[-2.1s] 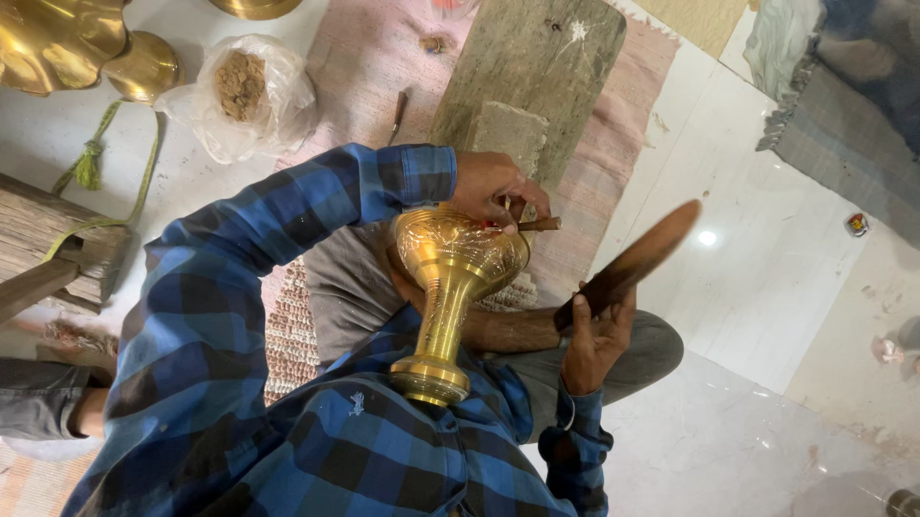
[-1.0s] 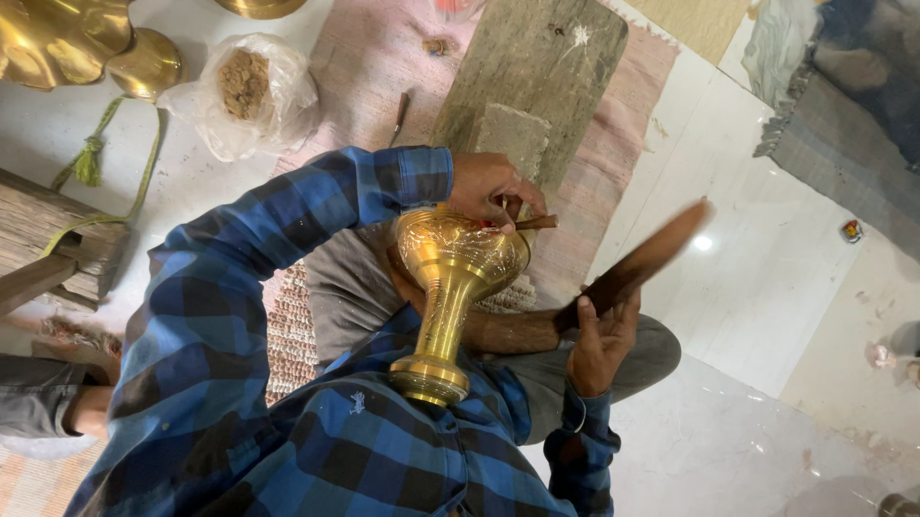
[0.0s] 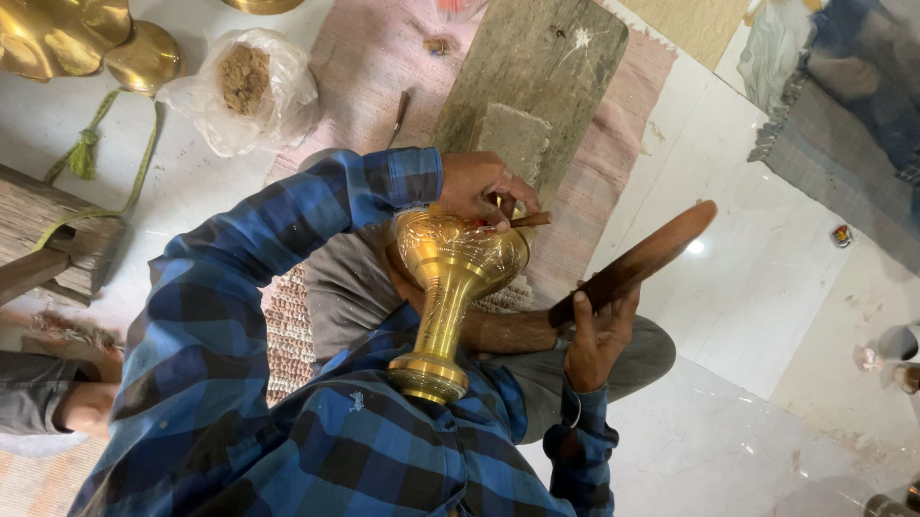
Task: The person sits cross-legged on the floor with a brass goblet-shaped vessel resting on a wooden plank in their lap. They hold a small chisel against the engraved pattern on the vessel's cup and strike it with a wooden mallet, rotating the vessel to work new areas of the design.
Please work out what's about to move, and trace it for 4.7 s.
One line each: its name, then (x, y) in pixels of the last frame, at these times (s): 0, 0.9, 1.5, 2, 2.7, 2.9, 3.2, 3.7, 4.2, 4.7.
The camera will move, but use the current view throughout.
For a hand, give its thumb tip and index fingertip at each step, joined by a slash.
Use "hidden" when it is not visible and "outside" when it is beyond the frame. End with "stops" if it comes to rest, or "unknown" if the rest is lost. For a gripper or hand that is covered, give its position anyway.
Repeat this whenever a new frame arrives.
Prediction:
small chisel: (517, 223) (514, 222) (512, 220) (509, 219) (506, 218) (507, 218) (505, 217) (500, 217) (495, 215) (490, 215)
wooden stick mallet: (634, 264) (576, 248) (627, 248) (634, 244) (620, 236) (592, 241) (630, 233) (622, 226) (591, 229) (580, 216)
left hand: (504, 234)/(539, 215) (505, 235)/(537, 216) (493, 231)/(527, 210) (492, 232)/(525, 207) (495, 231)/(525, 208) (496, 229)/(528, 209) (494, 232)/(523, 205) (488, 231)/(518, 207) (486, 230)/(515, 204) (478, 229)/(507, 200)
right hand: (584, 297)/(634, 270) (577, 290)/(596, 252) (586, 286)/(627, 258) (585, 284)/(635, 251) (584, 279)/(628, 244) (580, 276)/(610, 239) (586, 278)/(630, 241) (581, 273)/(629, 234) (576, 269)/(595, 232) (577, 256)/(591, 214)

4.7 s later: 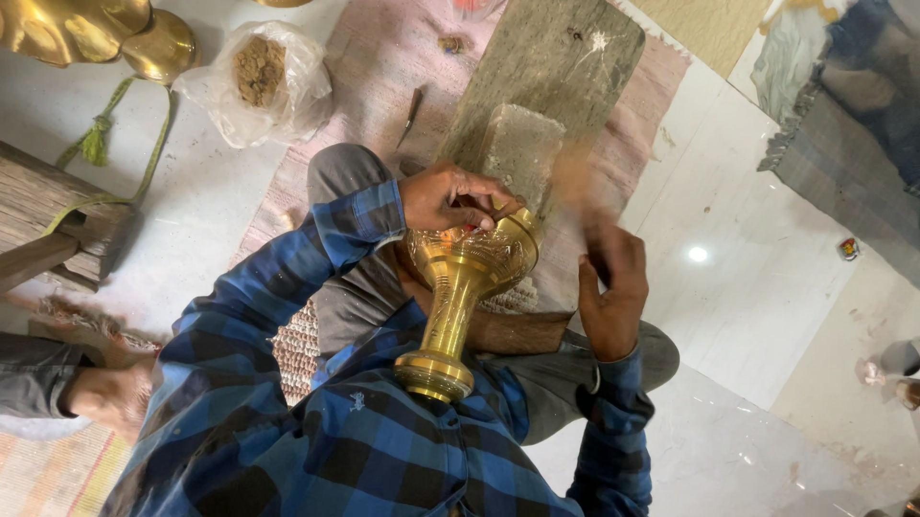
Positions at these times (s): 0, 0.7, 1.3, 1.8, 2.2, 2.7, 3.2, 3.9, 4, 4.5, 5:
small chisel: (499, 215) (491, 215) (492, 216) (488, 217) (489, 216) (481, 220) (477, 219) (504, 195) stops
wooden stick mallet: (589, 220) (595, 200) (571, 207) (606, 195) (555, 201) (578, 201) (571, 209) (559, 232) (565, 229) (631, 163) (617, 179)
left hand: (486, 229)/(517, 201) (482, 231)/(507, 204) (482, 232)/(510, 204) (480, 232)/(501, 202) (479, 230)/(503, 201) (472, 233)/(493, 205) (472, 234)/(490, 206) (502, 214)/(516, 186) (505, 217)/(522, 187) (501, 213)/(518, 180) (503, 213)/(517, 179)
right hand: (584, 260)/(600, 218) (581, 253)/(617, 211) (579, 252)/(603, 206) (586, 248)/(626, 203) (574, 248)/(590, 203) (574, 250)/(605, 202) (578, 254)/(604, 214) (587, 276)/(589, 234) (591, 275)/(591, 229) (615, 226)/(653, 178) (619, 234)/(645, 184)

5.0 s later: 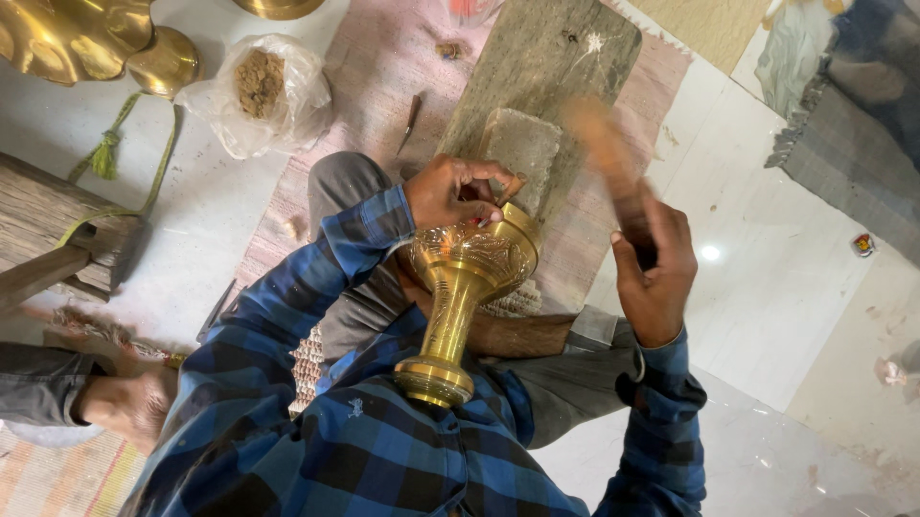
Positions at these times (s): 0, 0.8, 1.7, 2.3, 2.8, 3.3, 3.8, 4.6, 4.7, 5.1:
small chisel: (506, 195) (426, 199) (419, 274) (419, 282) (412, 279) (423, 231) (489, 192) (497, 184) stops
wooden stick mallet: (617, 180) (619, 295) (540, 276) (551, 268) (563, 260) (580, 267) (598, 206) (535, 137) (530, 141) (531, 130)
left hand: (503, 216)/(517, 181) (437, 210)/(437, 184) (430, 282)/(420, 255) (427, 298)/(421, 271) (420, 293)/(414, 279) (435, 242)/(427, 224) (491, 208)/(495, 173) (499, 205)/(505, 166) (499, 204)/(505, 165) (501, 202)/(493, 164)
right hand: (620, 235)/(645, 184) (571, 327)/(608, 305) (524, 258)/(517, 249) (531, 246)/(519, 247) (538, 238)/(541, 237) (551, 263)/(562, 257) (600, 274)/(634, 221) (602, 198)/(580, 125) (603, 194)/(567, 128) (613, 184)/(581, 110)

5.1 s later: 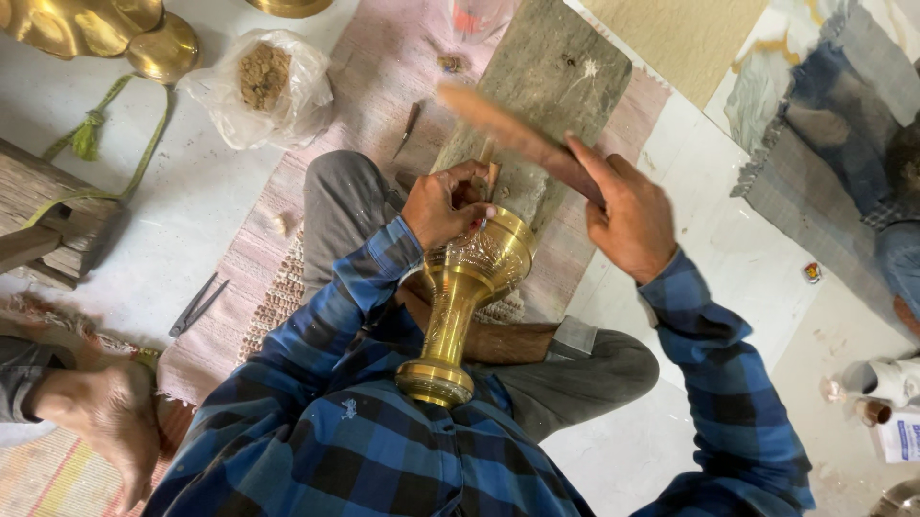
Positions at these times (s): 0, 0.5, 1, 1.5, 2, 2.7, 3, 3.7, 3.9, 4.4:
small chisel: (489, 190) (489, 194) (484, 198) (481, 197) (483, 196) (483, 195) (480, 197) (478, 198) stops
wooden stick mallet: (528, 144) (535, 141) (533, 125) (527, 121) (512, 164) (534, 110) (515, 168) (533, 122) (517, 152) (517, 160)
left hand: (493, 211)/(487, 175) (492, 212)/(488, 179) (489, 220)/(481, 185) (486, 217)/(481, 184) (487, 216)/(484, 188) (488, 217)/(484, 186) (487, 217)/(481, 187) (483, 221)/(476, 187) (484, 220)/(474, 186) (484, 224)/(471, 195)
right hand: (601, 200)/(577, 129) (607, 203)/(584, 129) (586, 196)/(593, 141) (570, 180)/(596, 165) (576, 198)/(572, 172) (570, 182)/(584, 154) (591, 208)/(580, 177) (574, 188)/(587, 165) (584, 198)/(587, 175) (590, 203)/(590, 177)

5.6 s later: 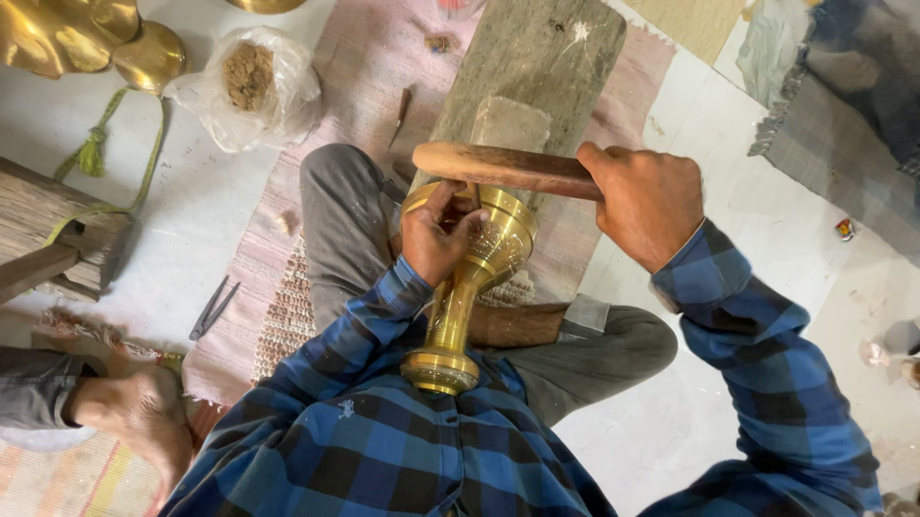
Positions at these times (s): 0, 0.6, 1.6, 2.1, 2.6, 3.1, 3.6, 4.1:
small chisel: (473, 198) (472, 202) (470, 215) (471, 218) (472, 222) (474, 228) hidden hidden
wooden stick mallet: (512, 169) (505, 170) (504, 192) (504, 196) (501, 201) (504, 207) (504, 212) (505, 220)
left hand: (482, 213)/(471, 187) (483, 218)/(468, 196) (483, 226)/(473, 206) (480, 231)/(475, 206) (483, 231)/(476, 214) stops
right hand: (603, 186)/(588, 166) (599, 192)/(584, 168) (595, 201)/(580, 181) (602, 208)/(587, 192) (600, 213)/(584, 197) (603, 220)/(587, 204) (601, 223)/(589, 209) (603, 230)/(591, 218)

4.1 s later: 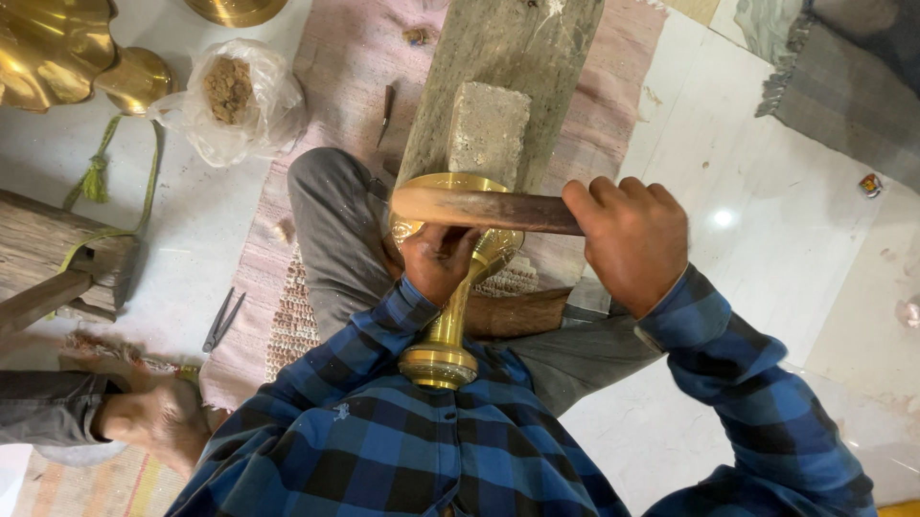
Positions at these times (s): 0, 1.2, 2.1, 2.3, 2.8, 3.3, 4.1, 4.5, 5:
small chisel: hidden hidden hidden hidden (486, 235) (492, 235) (504, 236) (506, 235) (459, 180)
wooden stick mallet: (494, 210) (504, 203) (507, 224) (512, 213) (534, 214) (539, 228) (576, 233) (574, 229) (579, 201)
left hand: (477, 229)/(469, 212) (486, 235)/(479, 217) (487, 243)/(483, 224) (487, 241)/(483, 223) (490, 243)/(485, 226) (490, 246)/(490, 231) (504, 247)/(503, 225) (509, 250)/(508, 226) (469, 193)/(458, 173)
right hand: (596, 210)/(582, 200) (581, 224)/(579, 204) (602, 240)/(592, 227) (585, 236)/(590, 221) (587, 243)/(592, 223) (593, 252)/(598, 231) (608, 272)/(615, 248) (603, 278)/(606, 256) (584, 253)/(606, 256)

